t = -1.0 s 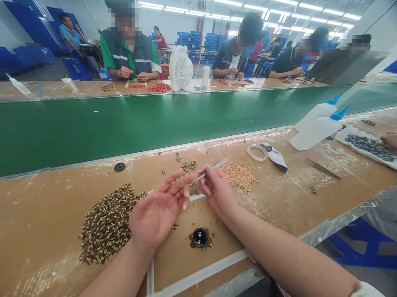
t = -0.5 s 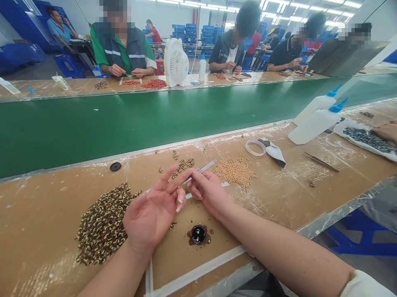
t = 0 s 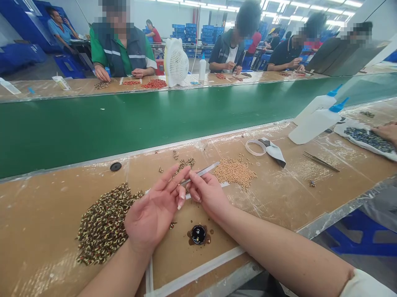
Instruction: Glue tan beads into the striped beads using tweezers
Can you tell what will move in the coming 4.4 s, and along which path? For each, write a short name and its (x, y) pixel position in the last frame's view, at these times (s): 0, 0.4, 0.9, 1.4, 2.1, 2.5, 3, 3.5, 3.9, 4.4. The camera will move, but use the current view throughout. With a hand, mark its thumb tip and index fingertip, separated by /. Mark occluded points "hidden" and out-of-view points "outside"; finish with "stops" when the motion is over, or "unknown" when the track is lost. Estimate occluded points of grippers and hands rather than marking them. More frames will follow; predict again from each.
metal tweezers: (200, 173) (202, 172) (210, 164) (245, 164) (232, 181) (231, 180) (185, 180) (193, 181) (188, 181) (192, 182)
left hand: (149, 190)/(178, 167) (168, 200)/(186, 169) (147, 182)/(161, 190) (152, 182)/(169, 183) (155, 186)/(168, 188) (159, 186)/(174, 191) (168, 181)/(174, 190) unknown
right hand: (190, 171)/(186, 182) (190, 171)/(189, 183) (192, 170)/(192, 169) (228, 167)/(226, 167) (224, 182)/(224, 182) (219, 185)/(221, 183) (169, 188)/(173, 186) (177, 185)/(172, 184) (177, 184)/(174, 182) (181, 182)/(177, 185)

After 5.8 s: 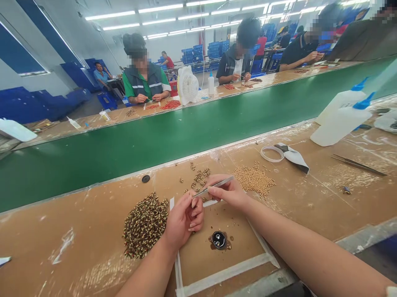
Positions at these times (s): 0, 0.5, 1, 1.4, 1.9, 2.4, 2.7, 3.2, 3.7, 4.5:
metal tweezers: (213, 186) (216, 187) (242, 203) (246, 229) (244, 231) (248, 230) (252, 214) (250, 214) (252, 213) (258, 205)
brown and yellow striped bead: (195, 230) (195, 230) (195, 230) (195, 230) (200, 229) (214, 204) (222, 212) (225, 215) (226, 215) (206, 204)
left hand: (193, 195)/(192, 207) (195, 195)/(194, 206) (147, 181)/(152, 193) (191, 230)/(191, 229) (196, 234)/(197, 236) (214, 209)/(214, 206) (222, 215)/(219, 212) (225, 217)/(221, 216) (225, 217)/(220, 214) (205, 206)/(204, 206)
right hand: (208, 190)/(206, 194) (208, 192)/(208, 196) (229, 205)/(235, 216) (235, 233)/(242, 240) (231, 234)/(234, 240) (236, 229)/(243, 239) (245, 212)/(249, 224) (242, 212)/(245, 222) (242, 212)/(244, 221) (253, 201)/(255, 214)

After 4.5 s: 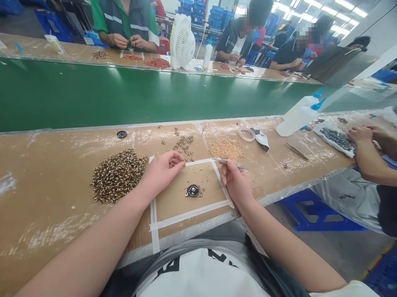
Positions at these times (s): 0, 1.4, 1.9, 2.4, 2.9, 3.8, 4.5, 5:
metal tweezers: (230, 164) (216, 147) (214, 152) (206, 172) (213, 161) (212, 162) (222, 154) (220, 157)
left hand: (184, 164)/(183, 164) (189, 163)/(188, 167) (189, 161)/(189, 167) (189, 158)/(188, 165) (192, 158)/(190, 167) (193, 159)/(190, 166) (190, 156)/(192, 165) (190, 169)/(188, 176)
right hand: (227, 160)/(225, 172) (209, 147)/(208, 148) (207, 151)/(204, 150) (199, 171)/(191, 164) (208, 160)/(201, 162) (208, 161)/(202, 163) (218, 152)/(214, 160) (215, 155)/(215, 167)

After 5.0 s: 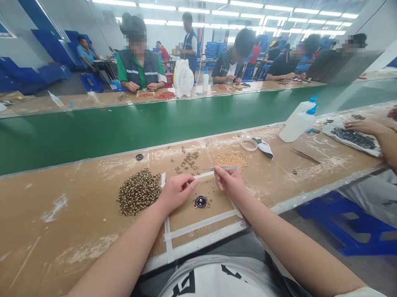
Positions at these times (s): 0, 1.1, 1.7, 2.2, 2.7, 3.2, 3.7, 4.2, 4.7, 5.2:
metal tweezers: (222, 168) (233, 193) (233, 193) (231, 193) (230, 193) (224, 196) (223, 197) (224, 195) (222, 164) (251, 159)
left hand: (197, 181)/(196, 188) (164, 178)/(163, 183) (157, 176)/(157, 177) (157, 176)/(152, 177) (187, 160)/(185, 166) (200, 173)/(200, 173) (200, 173)/(202, 170) (201, 173)/(202, 171) (202, 173)/(199, 171) (201, 175)/(201, 175)
right hand: (216, 166)/(219, 178) (226, 192)/(226, 200) (225, 192)/(224, 199) unknown

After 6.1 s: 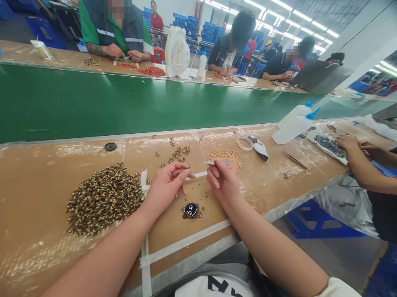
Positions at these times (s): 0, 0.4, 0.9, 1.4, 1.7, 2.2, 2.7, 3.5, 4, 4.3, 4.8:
metal tweezers: (218, 163) (212, 164) (213, 161) (212, 160) (211, 160) (211, 159) (211, 159) (212, 162) (211, 171) (259, 171) (258, 196)
left hand: (191, 169)/(188, 170) (191, 170)/(187, 171) (193, 171)/(188, 175) (193, 170)/(189, 176) (194, 172)/(191, 178) (195, 174)/(192, 179) (195, 174)/(192, 181) (190, 169)/(189, 183) (190, 171)/(185, 181) (185, 167)/(178, 189) (190, 169)/(188, 172)
right hand: (216, 161)/(215, 169) (212, 161)/(213, 173) (214, 159)/(211, 167) (214, 156)/(211, 163) (214, 157)/(212, 164) (213, 156)/(212, 164) (213, 156)/(211, 163) (211, 159)/(213, 170) (200, 170)/(202, 184) (252, 167)/(251, 179) (250, 193)/(245, 197)

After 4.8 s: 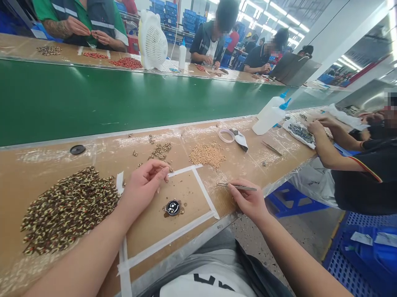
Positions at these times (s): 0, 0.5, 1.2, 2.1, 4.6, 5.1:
metal tweezers: (237, 186) (211, 189) (168, 162) (178, 157) hidden hidden
brown and yellow striped bead: (169, 167) (178, 177) (147, 163) (151, 162) hidden hidden
left hand: (167, 168)/(167, 171) (176, 176)/(178, 185) (148, 158)/(148, 170) (149, 153)/(149, 172) unknown
right hand: (230, 185)/(226, 189) (201, 188)/(194, 186) (159, 165)/(154, 168) (170, 159)/(163, 161) unknown

